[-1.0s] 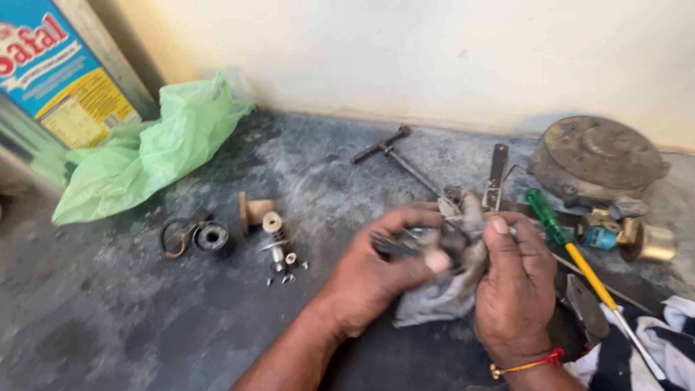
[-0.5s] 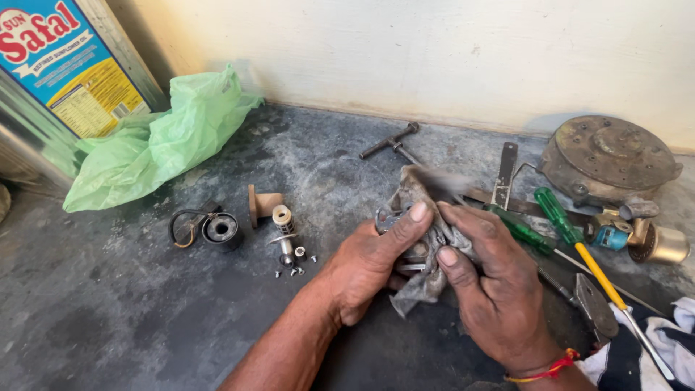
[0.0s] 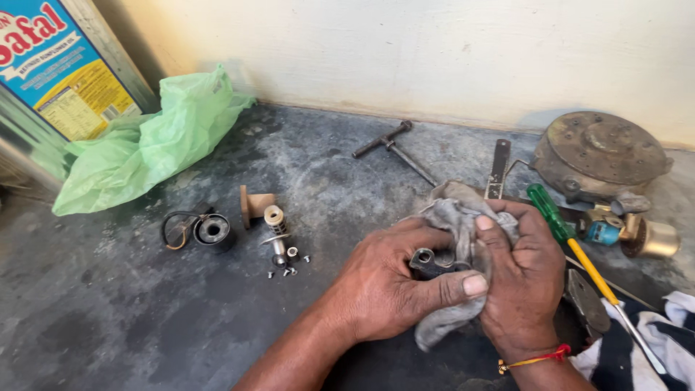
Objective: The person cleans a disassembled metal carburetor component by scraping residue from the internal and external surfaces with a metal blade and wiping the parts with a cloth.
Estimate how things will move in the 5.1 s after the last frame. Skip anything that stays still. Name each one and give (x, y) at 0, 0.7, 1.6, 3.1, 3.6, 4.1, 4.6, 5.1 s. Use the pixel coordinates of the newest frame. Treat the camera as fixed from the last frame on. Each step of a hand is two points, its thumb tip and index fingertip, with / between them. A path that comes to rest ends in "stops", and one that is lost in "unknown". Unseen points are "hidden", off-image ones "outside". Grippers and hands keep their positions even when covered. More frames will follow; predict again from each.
metal carburetor body: (437, 264) (419, 255) (332, 178) (408, 240) (408, 219) (405, 223) (410, 226) (394, 219)
grey cloth rag: (465, 244) (431, 208) (440, 226) (452, 231) (429, 219) (440, 245) (466, 265) (441, 237)
left hand: (480, 291)/(458, 253) (446, 284)/(422, 160) (285, 151)/(319, 148) (390, 198)/(414, 199) (389, 191)/(409, 190) (363, 181)/(404, 183) (355, 183)/(404, 185) (343, 180)/(390, 182)
right hand: (482, 219)/(484, 212) (436, 271)/(420, 217) (429, 275)/(431, 240) (466, 235)/(481, 216) (426, 272)/(418, 252) (431, 246)/(451, 224) (486, 220)/(480, 217) (441, 241)/(451, 220)

